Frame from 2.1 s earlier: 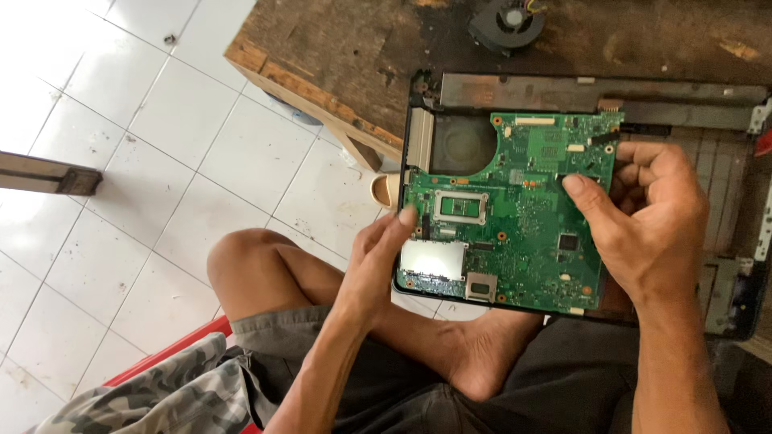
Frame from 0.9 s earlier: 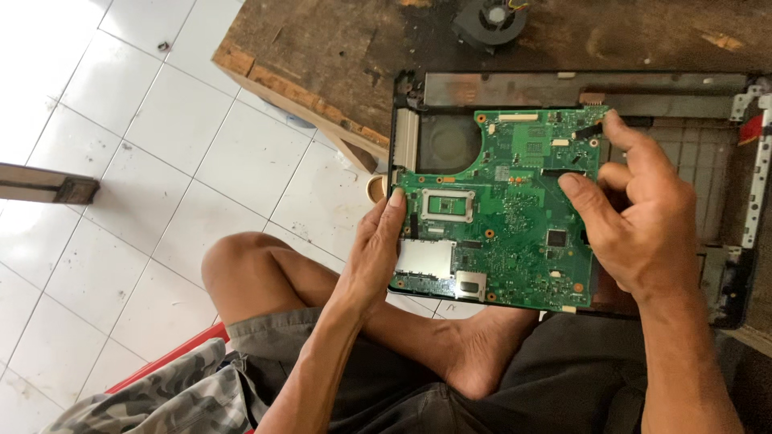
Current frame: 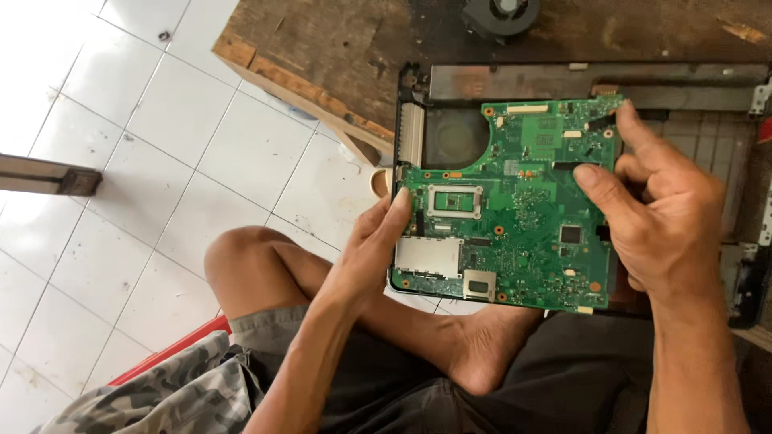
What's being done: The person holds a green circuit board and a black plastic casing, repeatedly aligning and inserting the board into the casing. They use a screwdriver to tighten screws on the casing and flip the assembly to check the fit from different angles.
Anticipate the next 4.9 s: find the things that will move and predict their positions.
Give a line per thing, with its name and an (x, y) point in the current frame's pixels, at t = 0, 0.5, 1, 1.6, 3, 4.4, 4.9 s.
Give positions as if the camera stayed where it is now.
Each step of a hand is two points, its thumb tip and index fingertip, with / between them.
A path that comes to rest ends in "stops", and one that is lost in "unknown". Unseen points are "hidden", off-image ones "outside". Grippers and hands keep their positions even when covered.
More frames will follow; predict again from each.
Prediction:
green circuit board: (514, 211) (513, 206) (514, 216) (515, 218) (568, 192) (544, 227) (541, 219)
black plastic laptop casing: (584, 190) (578, 187) (583, 196) (581, 194) (599, 188) (607, 192) (601, 194)
left hand: (407, 198)/(440, 190) (414, 208)/(432, 203) (410, 214)/(428, 197) (423, 238)/(432, 213) (403, 217)/(432, 209) (434, 243)/(433, 201) (440, 260)/(438, 206)
right hand: (584, 172)/(629, 108) (583, 162)/(618, 104) (578, 182)/(626, 127) (551, 202)/(631, 127) (629, 136)/(644, 63) (615, 186)/(620, 154) (613, 178)/(623, 148)

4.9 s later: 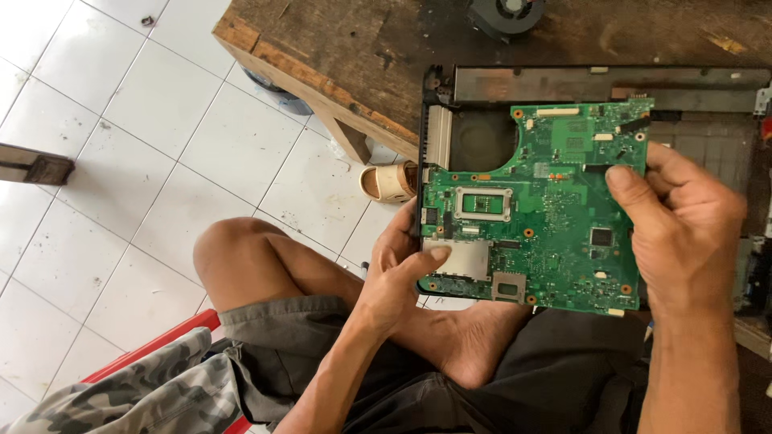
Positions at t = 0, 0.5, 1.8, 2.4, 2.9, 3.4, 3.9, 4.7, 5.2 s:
green circuit board: (543, 215) (542, 209) (538, 206) (529, 189) (538, 150) (555, 150) (555, 164) (534, 188) (533, 193)
black plastic laptop casing: (603, 190) (605, 185) (591, 178) (590, 173) (625, 155) (630, 150) (620, 171) (597, 176) (592, 186)
left hand: (445, 252)/(442, 200) (451, 257)/(438, 198) (455, 237)/(451, 201) (450, 249)/(439, 219) (419, 226)/(438, 194) (442, 243)/(456, 203) (425, 228)/(443, 206) (433, 238)/(434, 210) (448, 220)/(452, 194)
right hand: (612, 177)/(621, 149) (604, 169)/(605, 162) (561, 186)/(609, 143) (554, 171)/(621, 124) (546, 151)/(656, 54) (564, 153)/(675, 70) (557, 191)/(702, 87) (463, 194)/(502, 104) (449, 192)/(477, 126)

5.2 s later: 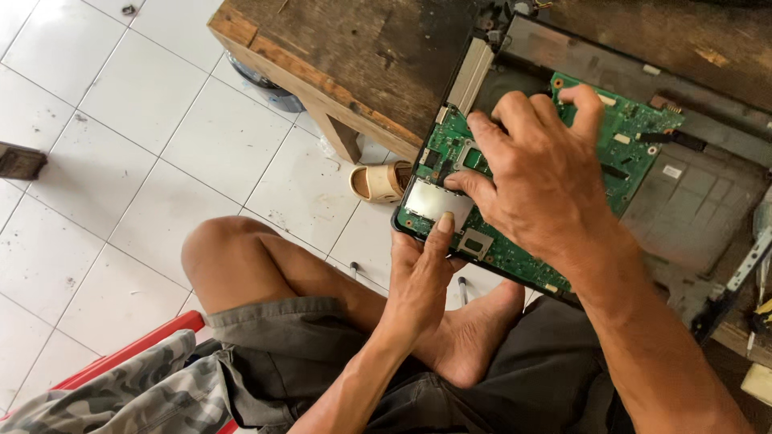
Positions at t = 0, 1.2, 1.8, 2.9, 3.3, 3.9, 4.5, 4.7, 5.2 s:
green circuit board: (531, 193) (535, 201) (588, 195) (586, 189) (573, 197) (541, 234) (543, 233) (538, 239) (534, 251)
black plastic laptop casing: (589, 187) (588, 200) (652, 216) (665, 215) (653, 215) (610, 234) (613, 232) (608, 233) (618, 245)
left hand: (448, 218)/(451, 193) (462, 260)/(455, 237) (525, 255)/(504, 214) (525, 255)/(525, 213) (534, 261)/(512, 231) (442, 233)/(445, 235) (453, 209)/(452, 234) (448, 225)/(450, 243) (450, 199)/(450, 223)
right hand: (447, 191)/(477, 127) (458, 188)/(482, 131) (491, 197)/(503, 107) (486, 220)/(480, 123) (479, 232)/(477, 134) (450, 295)/(461, 200) (453, 291)/(467, 186) (481, 219)/(490, 165) (485, 137)/(489, 138)

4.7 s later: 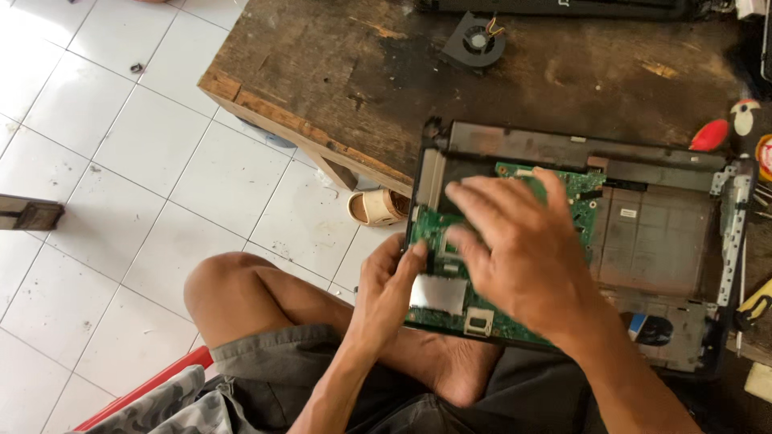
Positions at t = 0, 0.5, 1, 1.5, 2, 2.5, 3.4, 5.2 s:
green circuit board: (504, 256) (503, 268) (498, 286) (483, 307) (484, 299) (489, 328) (485, 329) (496, 308)
black plastic laptop casing: (569, 245) (575, 256) (571, 266) (572, 298) (569, 294) (551, 321) (551, 320) (565, 316)
left hand: (422, 249)/(427, 265) (420, 225)/(425, 247) (425, 221)/(430, 236) (425, 246)/(424, 255) (418, 272)/(427, 248) (429, 274)/(437, 241) (428, 276)/(431, 236) (392, 254)/(389, 237)
right hand: (448, 242)/(450, 192) (446, 166)/(449, 167) (425, 187)/(433, 178) (431, 223)/(434, 206) (441, 226)/(446, 183) (437, 239)/(461, 231) (441, 252)/(455, 220) unknown

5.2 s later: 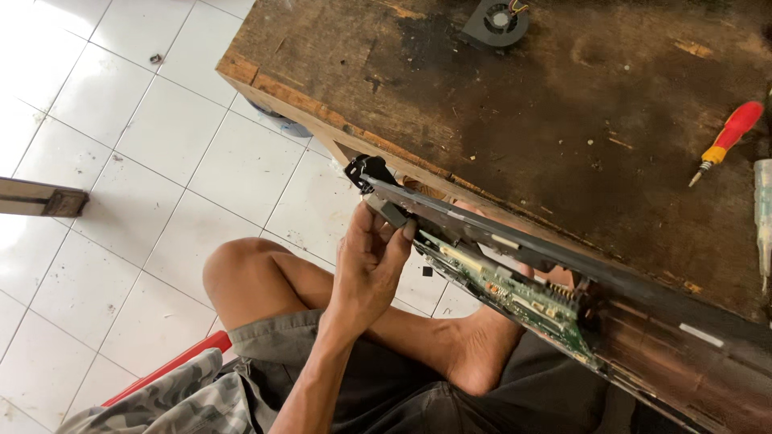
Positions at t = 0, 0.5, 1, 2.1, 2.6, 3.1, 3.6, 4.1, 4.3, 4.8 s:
green circuit board: (513, 293) (525, 285) (529, 282) (511, 259) (504, 255) (496, 251) (490, 247) (497, 241) (494, 244) (491, 230)
black plastic laptop casing: (585, 301) (579, 284) (577, 260) (571, 250) (563, 301) (570, 314) (541, 221) (555, 217) (551, 219) (539, 207)
left hand: (407, 237)/(404, 220) (413, 246)/(402, 226) (391, 255)/(375, 230) (406, 263)/(391, 233) (388, 271)/(399, 260) (376, 278)/(396, 264) (392, 237)/(404, 213) (378, 227)/(403, 212) (374, 224)/(405, 222) (382, 210)/(408, 202)

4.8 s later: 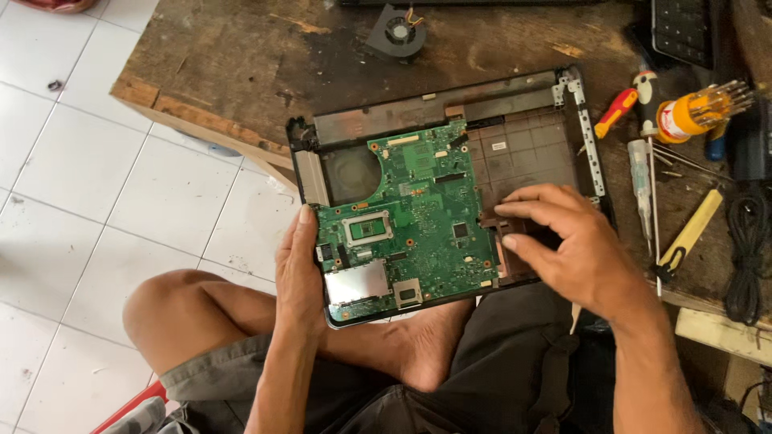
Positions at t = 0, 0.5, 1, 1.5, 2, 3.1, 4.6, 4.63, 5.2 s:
green circuit board: (416, 223) (411, 218) (406, 210) (412, 210) (409, 212) (408, 210) (406, 202) stops
black plastic laptop casing: (456, 195) (451, 191) (438, 180) (458, 180) (453, 183) (454, 182) (446, 171) stops
left hand: (307, 216)/(335, 205) (303, 207)/(329, 204) (290, 192)/(291, 206) (297, 196)/(331, 200) (296, 196)/(317, 190) (296, 230)/(324, 242) (290, 209)/(322, 221) (290, 210)/(320, 221) (290, 206)/(310, 217)
right hand: (507, 245)/(498, 215) (505, 211)/(499, 194) (464, 170)/(467, 174) (467, 174)/(470, 163) (468, 176)/(472, 165) (468, 156)/(469, 167) (462, 137)/(464, 140) stops

